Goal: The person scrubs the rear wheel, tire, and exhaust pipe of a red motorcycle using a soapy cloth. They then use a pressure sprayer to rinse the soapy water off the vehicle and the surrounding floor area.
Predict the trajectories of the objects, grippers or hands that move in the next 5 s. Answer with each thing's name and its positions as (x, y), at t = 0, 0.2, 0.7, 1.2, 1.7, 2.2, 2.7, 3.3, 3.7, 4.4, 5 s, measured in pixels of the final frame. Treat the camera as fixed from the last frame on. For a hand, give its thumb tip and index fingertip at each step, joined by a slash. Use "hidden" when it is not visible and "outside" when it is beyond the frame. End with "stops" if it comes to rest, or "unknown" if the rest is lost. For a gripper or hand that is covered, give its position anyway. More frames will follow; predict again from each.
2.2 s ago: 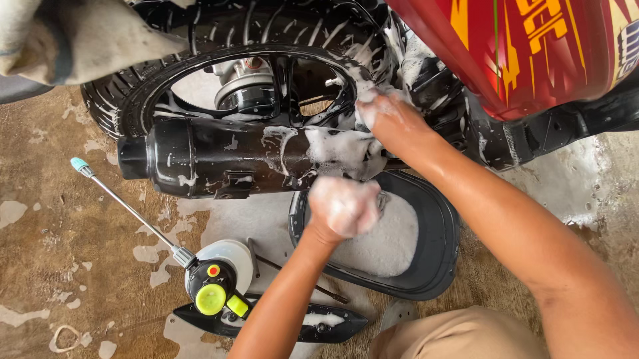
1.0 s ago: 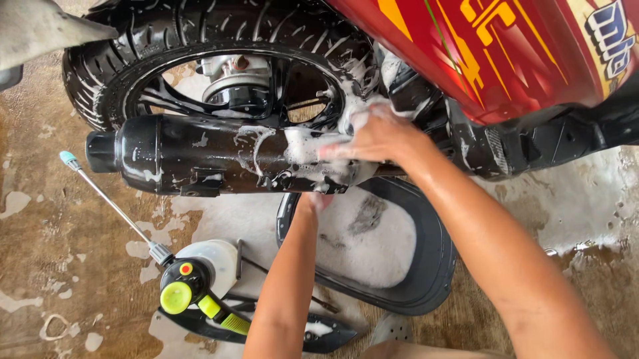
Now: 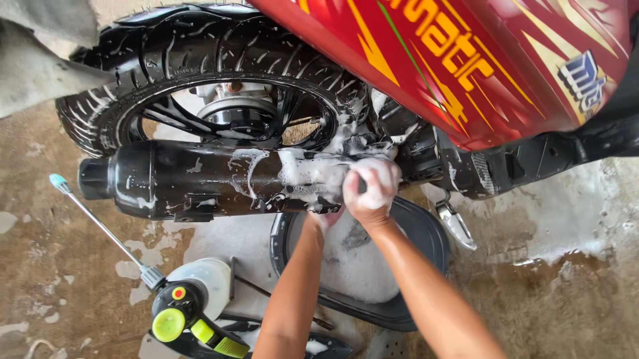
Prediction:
dark soapy cloth: hidden hidden (362, 191) (329, 151) (331, 149) (333, 147) (339, 144) (347, 140) (347, 139) (346, 136) (345, 145)
left hand: (315, 175)/(333, 167) (348, 198)/(361, 199) (368, 189)/(369, 182) (337, 152)/(332, 146) (316, 147)/(312, 143) (348, 132)/(341, 124) (353, 139)/(354, 135) (368, 140)/(361, 135) (355, 142)/(350, 134) (360, 133)/(360, 136) (367, 138)/(363, 135)
right hand: (356, 169)/(354, 166) (387, 197)/(392, 194) (347, 188)/(340, 186) (361, 198)/(359, 206) (372, 189)/(338, 169) (382, 195)/(356, 162) (400, 179)/(379, 157) (412, 187)/(397, 163) (407, 179)/(391, 154) (402, 177)/(385, 159) (391, 170)/(374, 155)

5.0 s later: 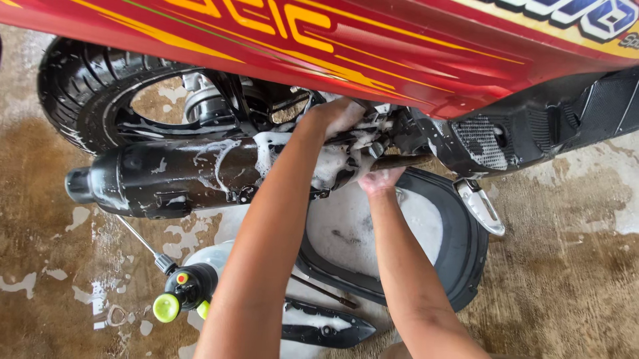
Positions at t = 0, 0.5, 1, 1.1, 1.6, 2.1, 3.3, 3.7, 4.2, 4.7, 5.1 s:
dark soapy cloth: (348, 115) (342, 106) (354, 109) hidden hidden hidden (352, 101) (343, 107) hidden hidden hidden
left hand: (370, 102)/(371, 99) (347, 98)/(346, 103) (371, 107)/(370, 92) (374, 106)/(374, 83) (378, 105)/(377, 88) (375, 88)/(371, 73) (353, 91)/(352, 83) (350, 103)/(353, 104) (351, 89)/(347, 75) (361, 87)/(356, 65) (360, 90)/(356, 85)

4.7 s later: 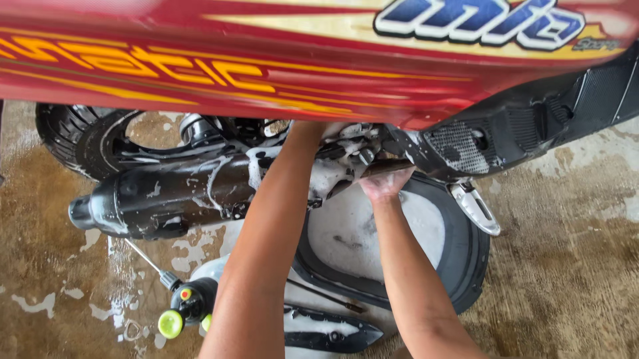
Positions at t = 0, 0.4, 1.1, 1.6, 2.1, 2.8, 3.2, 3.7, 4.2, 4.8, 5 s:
dark soapy cloth: hidden hidden hidden hidden hidden (351, 133) (343, 148) (291, 137) (264, 145) (265, 191) (266, 202)
left hand: (363, 96)/(359, 74) (360, 100)/(359, 94) (358, 119)/(364, 108) (341, 120)/(346, 109) (351, 109)/(352, 93) (340, 148)/(349, 140) (335, 203)/(343, 194) (306, 239)/(298, 231) (231, 185)/(215, 165) (243, 198)/(243, 185) (256, 209)/(249, 199)
right hand: (413, 147)/(384, 130) (411, 138)/(388, 126) (411, 138)/(383, 126) (410, 138)/(383, 124) (416, 138)/(387, 125) (415, 174)/(409, 168) (380, 169)/(377, 153) (302, 190)/(314, 154) (248, 176)/(263, 164) (265, 201)/(263, 169) (274, 212)/(266, 189)

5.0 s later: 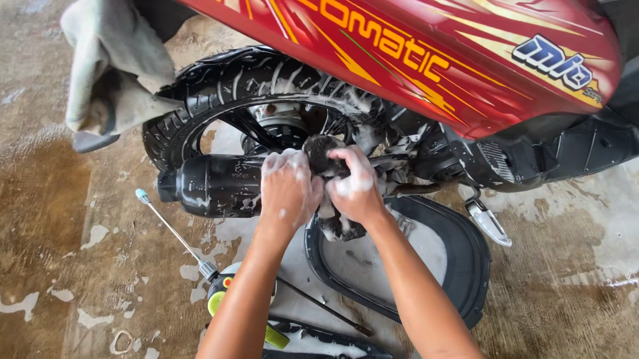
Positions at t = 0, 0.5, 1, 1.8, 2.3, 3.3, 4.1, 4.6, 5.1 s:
dark soapy cloth: (327, 170) (322, 173) (385, 237) (364, 267) (359, 263) (355, 255) (356, 269) (384, 248) (422, 210)
left hand: (316, 177)/(307, 170) (326, 192)/(316, 167) (372, 265)/(373, 243) (359, 282)/(349, 254) (370, 260)/(345, 245) (356, 242)/(334, 236) (357, 261)/(338, 248) (394, 224)/(376, 211) (399, 184)/(370, 195)
right hand: (335, 178)/(334, 155) (327, 179)/(334, 163) (382, 242)/(395, 222) (375, 282)/(371, 255) (372, 279)/(369, 256) (360, 269)/(364, 251) (364, 284)/(361, 257) (389, 239)/(392, 235) (443, 219)/(442, 209)

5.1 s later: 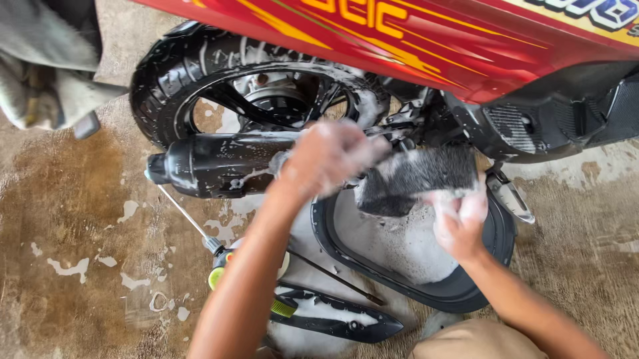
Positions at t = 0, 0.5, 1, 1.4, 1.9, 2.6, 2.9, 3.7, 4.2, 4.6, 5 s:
dark soapy cloth: (417, 179) (298, 108) (295, 100) (322, 79) hidden hidden hidden hidden hidden hidden hidden
left hand: (382, 146)/(357, 158) (233, 75)/(156, 43) (277, 57)/outside (280, 65)/(274, 63) (300, 93)/(269, 92) (293, 123)/(266, 98) (297, 129)/(275, 106) (297, 132)/(277, 99) (304, 127)/(295, 114) (299, 122)/(281, 92) (294, 107)/(279, 71)
right hand: (438, 191)/(439, 180) (324, 124)/(324, 88) (302, 124)/(317, 79) (342, 100)/(335, 66) (313, 93)/(314, 91) (342, 104)/(344, 98) (331, 112)/(333, 96) (326, 113)/(334, 102) (326, 111)/(330, 99) (313, 94)/(321, 89) (339, 78)/(339, 80)

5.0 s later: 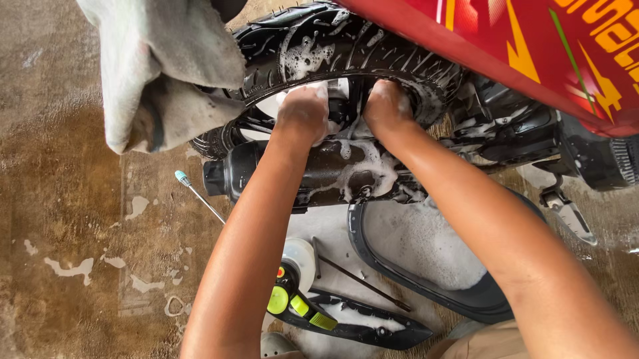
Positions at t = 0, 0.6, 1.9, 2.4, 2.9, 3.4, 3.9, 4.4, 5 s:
left hand: (334, 129)/(316, 91) (340, 122)/(327, 99) (321, 118)/(324, 90) (332, 115)/(335, 112) (320, 123)/(327, 93) (325, 129)/(324, 93) (317, 120)/(322, 98) (317, 124)/(322, 100) (321, 116)/(325, 100)
right hand: (379, 100)/(377, 100) (356, 104)/(355, 96) (368, 115)/(367, 117) (357, 117)/(361, 114) (378, 130)/(381, 134) (353, 137)/(375, 132) (360, 116)/(347, 99) (364, 121)/(367, 125) (351, 121)/(352, 117)

